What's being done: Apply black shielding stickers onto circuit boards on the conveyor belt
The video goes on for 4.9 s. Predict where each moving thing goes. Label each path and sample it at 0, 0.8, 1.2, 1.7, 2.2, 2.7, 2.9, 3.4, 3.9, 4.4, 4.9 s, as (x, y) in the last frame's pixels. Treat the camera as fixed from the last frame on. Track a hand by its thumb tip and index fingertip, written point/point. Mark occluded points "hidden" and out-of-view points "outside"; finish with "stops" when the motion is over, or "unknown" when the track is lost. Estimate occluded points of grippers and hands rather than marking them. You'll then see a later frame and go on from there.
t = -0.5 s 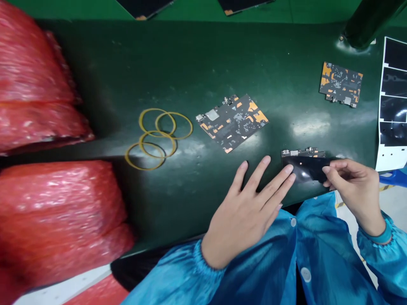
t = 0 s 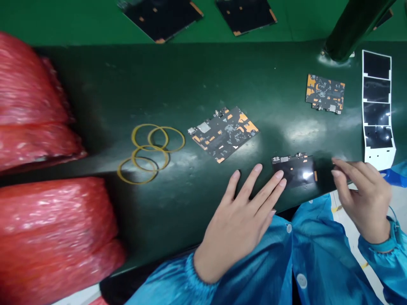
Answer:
black circuit board with copper pads: (294, 170) (301, 178) outside hidden hidden hidden hidden hidden hidden hidden hidden
black shielding sticker: (295, 173) (315, 198) outside hidden hidden hidden hidden hidden hidden hidden hidden
black circuit board with copper pads: (325, 93) (325, 93) (325, 93) (325, 93) (325, 93) (325, 93) (325, 93) (325, 93) (313, 132) (285, 165) (281, 167)
black shielding sticker: (378, 137) (378, 137) (378, 137) (378, 137) (380, 133) (384, 133) (386, 133) (396, 148) (385, 175) (306, 189) (292, 179)
white sticker backing sheet: (377, 111) (377, 111) (377, 111) (364, 125) (365, 123) (367, 125) (367, 124) (370, 125) stops
left hand: (275, 209)/(286, 182) (274, 171)/(288, 139) outside (364, 137)/(378, 116) (368, 131)/(375, 123) (368, 132)/(376, 125) (368, 132)/(377, 124) (385, 119)/(379, 121) (299, 164)/(315, 163) (287, 184)/(288, 167) (262, 188)/(260, 160)
right hand: (325, 178)/(319, 161) (324, 174)/(333, 150) (336, 174)/(341, 155) (390, 134)/(381, 130) (385, 128)/(376, 126) (386, 128)/(381, 127) (389, 127)/(382, 129) (393, 164)/(389, 164) (395, 166)/(391, 167) (325, 170)/(320, 166) (310, 166)/(311, 169)

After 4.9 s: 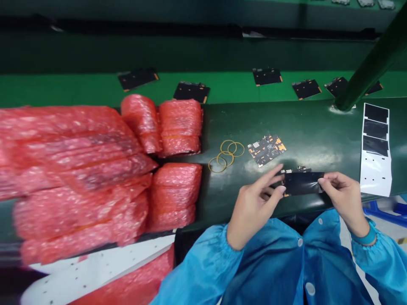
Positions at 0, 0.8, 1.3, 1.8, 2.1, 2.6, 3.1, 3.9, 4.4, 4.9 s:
black circuit board with copper pads: (296, 176) (298, 181) (298, 181) (298, 181) (298, 181) (298, 181) (296, 179) (303, 181) (184, 80) (266, 78)
black shielding sticker: (303, 183) (298, 184) (297, 183) (297, 183) (296, 183) (296, 181) (296, 181) (303, 184) (182, 80) (266, 79)
left hand: (283, 188)/(283, 169) (275, 206)/(283, 197) (276, 205)/(281, 197) (275, 204)/(281, 197) (275, 205)/(281, 197) (276, 205)/(282, 195) (284, 213)/(293, 190) (296, 198)/(302, 174) (202, 81)/(194, 64) (364, 144)/(378, 130)
right hand: (318, 178)/(319, 182) (310, 178)/(316, 182) (310, 178)/(315, 181) (310, 178)/(315, 181) (311, 178)/(314, 181) (311, 178)/(314, 182) (317, 181)/(315, 179) (316, 184)/(317, 161) (317, 185)/(316, 166) (400, 153)/(392, 149)

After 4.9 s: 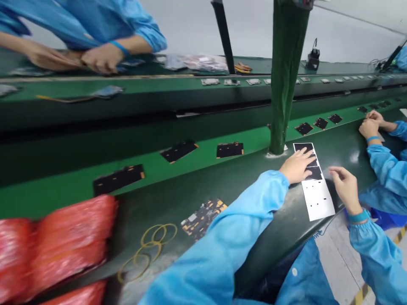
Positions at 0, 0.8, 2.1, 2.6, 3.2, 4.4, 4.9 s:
black circuit board with copper pads: (203, 219) (203, 219) (203, 219) (203, 219) (226, 227) (249, 245) (249, 245)
black shielding sticker: (313, 174) (313, 176) (311, 183) (291, 214) (269, 233) (238, 251) (236, 252)
left hand: (308, 173)/(314, 159) (312, 173)/(316, 169) (314, 164)/(318, 164) (288, 212)/(296, 211) (224, 245)/(217, 212) (219, 295)/(228, 274) (220, 294)/(226, 276)
right hand: (333, 172)/(328, 170) (321, 170)/(316, 171) (325, 194)/(319, 196) (308, 207)/(307, 201) (282, 219)/(289, 222) (256, 234)/(267, 235) (256, 235)/(266, 236)

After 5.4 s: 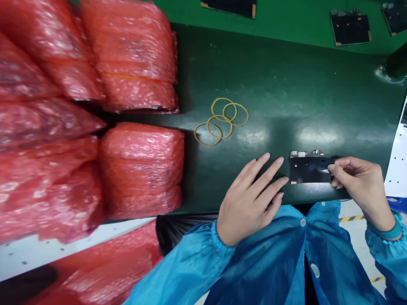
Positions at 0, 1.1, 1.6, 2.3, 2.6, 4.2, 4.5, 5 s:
black circuit board with copper pads: (308, 167) (308, 164) (316, 169) hidden hidden hidden hidden hidden
white sticker backing sheet: (398, 152) (398, 152) (398, 152) (398, 152) (398, 153) outside stops
left hand: (278, 190)/(286, 180) (287, 200)/(298, 176) (287, 190)/(302, 171) (289, 39)/(292, 8) (387, 121)/(400, 110) (307, 91)/(308, 80) unknown
right hand: (327, 164)/(330, 169) (312, 189)/(311, 162) (327, 181)/(340, 151) (349, 181)/(350, 165) outside (358, 174)/(351, 166) (295, 160)/(281, 160) (183, 119)/(170, 58)

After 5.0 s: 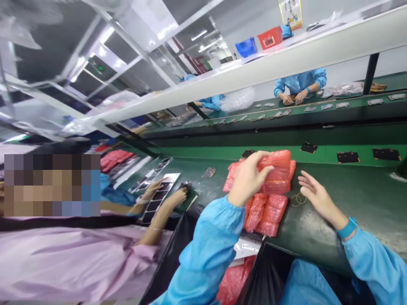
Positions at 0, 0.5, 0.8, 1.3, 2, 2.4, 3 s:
red bubble wrap package: (273, 172) (335, 179) (338, 179) (345, 178) (373, 175) (356, 187) (385, 190)
yellow rubber band: (275, 180) (335, 178) (338, 179) (345, 186) (300, 197) stops
left hand: (271, 166)/(272, 156) (333, 189)/(332, 189) (335, 188)/(335, 189) (343, 205)/(341, 207) (301, 195)/(301, 198) (341, 193)/(340, 180) (325, 178)/(322, 181)
right hand: (300, 189)/(299, 175) (339, 182)/(332, 179) (344, 179)/(333, 178) (355, 175)/(340, 178) (387, 172)/(381, 173) (379, 183)/(365, 187) outside

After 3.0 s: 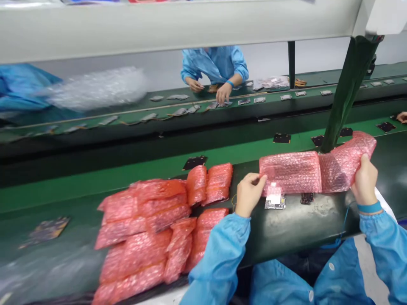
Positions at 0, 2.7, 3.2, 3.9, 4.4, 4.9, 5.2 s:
black shielding sticker: (352, 171) (352, 171) (352, 171) (352, 171) (354, 170) (358, 172) (372, 187)
white sticker backing sheet: (385, 206) (385, 206) (364, 187) (364, 188) (368, 189) (369, 197) (372, 185)
red bubble wrap package: (316, 169) outside hidden hidden hidden hidden hidden
right hand: (365, 151)/(358, 163) (288, 169)/(294, 160) (367, 175)/(366, 172) (359, 164)/(360, 157) (360, 163)/(358, 166) (363, 166)/(361, 170) (378, 195)/(371, 196)

